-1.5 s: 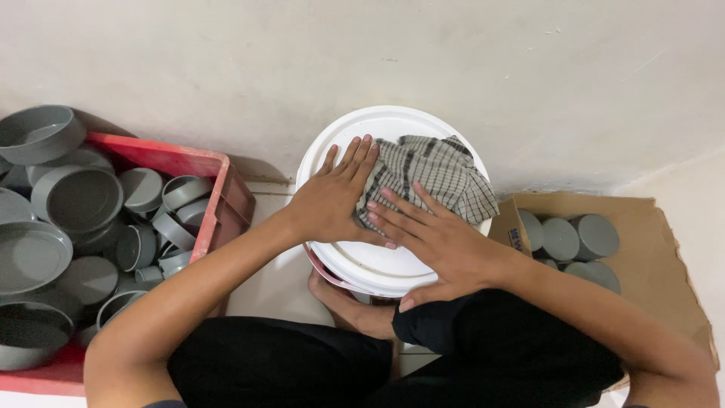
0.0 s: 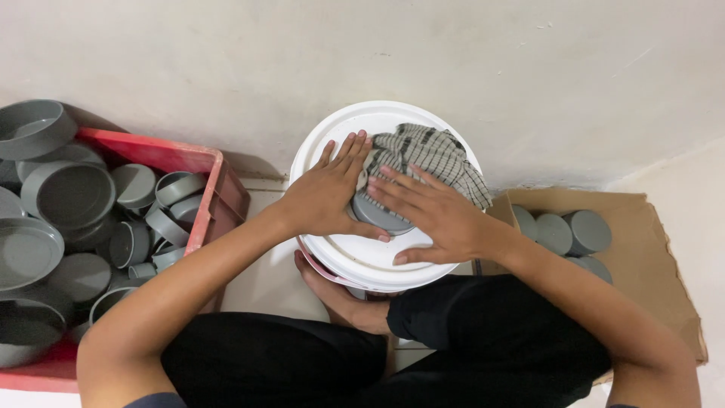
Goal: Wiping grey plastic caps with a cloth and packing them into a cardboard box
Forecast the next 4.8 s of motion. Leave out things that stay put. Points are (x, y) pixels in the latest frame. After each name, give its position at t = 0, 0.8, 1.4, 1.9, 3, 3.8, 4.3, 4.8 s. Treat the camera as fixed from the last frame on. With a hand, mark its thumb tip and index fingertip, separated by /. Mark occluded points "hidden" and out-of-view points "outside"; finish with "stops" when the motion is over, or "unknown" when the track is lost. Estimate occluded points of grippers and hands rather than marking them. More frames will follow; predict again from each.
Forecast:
checkered cloth: (425, 165) (434, 148) (430, 151) (423, 169) (424, 167) (425, 172) (441, 135) (447, 142)
right hand: (392, 265)/(368, 193) (404, 234)/(394, 163) (407, 248)/(387, 173) (397, 277)/(371, 206) (390, 276)/(369, 199) (393, 307)/(363, 221) (417, 227)/(418, 160) (410, 244)/(405, 150)

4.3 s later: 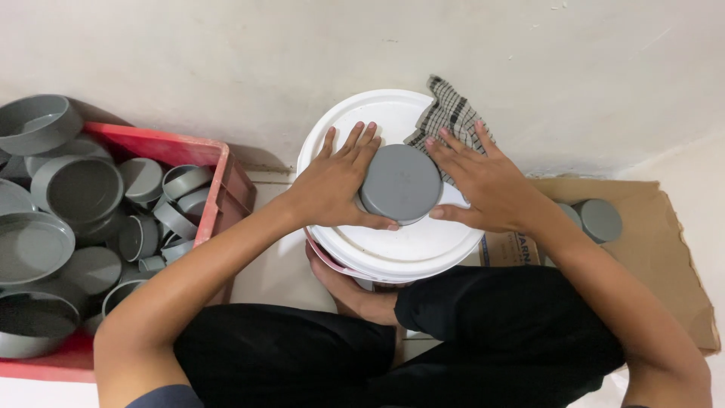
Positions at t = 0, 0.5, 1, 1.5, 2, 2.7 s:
left hand: (398, 232)/(379, 143) (389, 236)/(379, 138) (377, 220)/(393, 120) (370, 225)/(394, 160) (380, 183)/(367, 128) (372, 223)/(364, 151)
right hand: (426, 217)/(426, 149) (418, 234)/(413, 139) (423, 221)/(420, 121) (435, 213)/(432, 152) (429, 180)/(431, 142) (417, 219)/(418, 154)

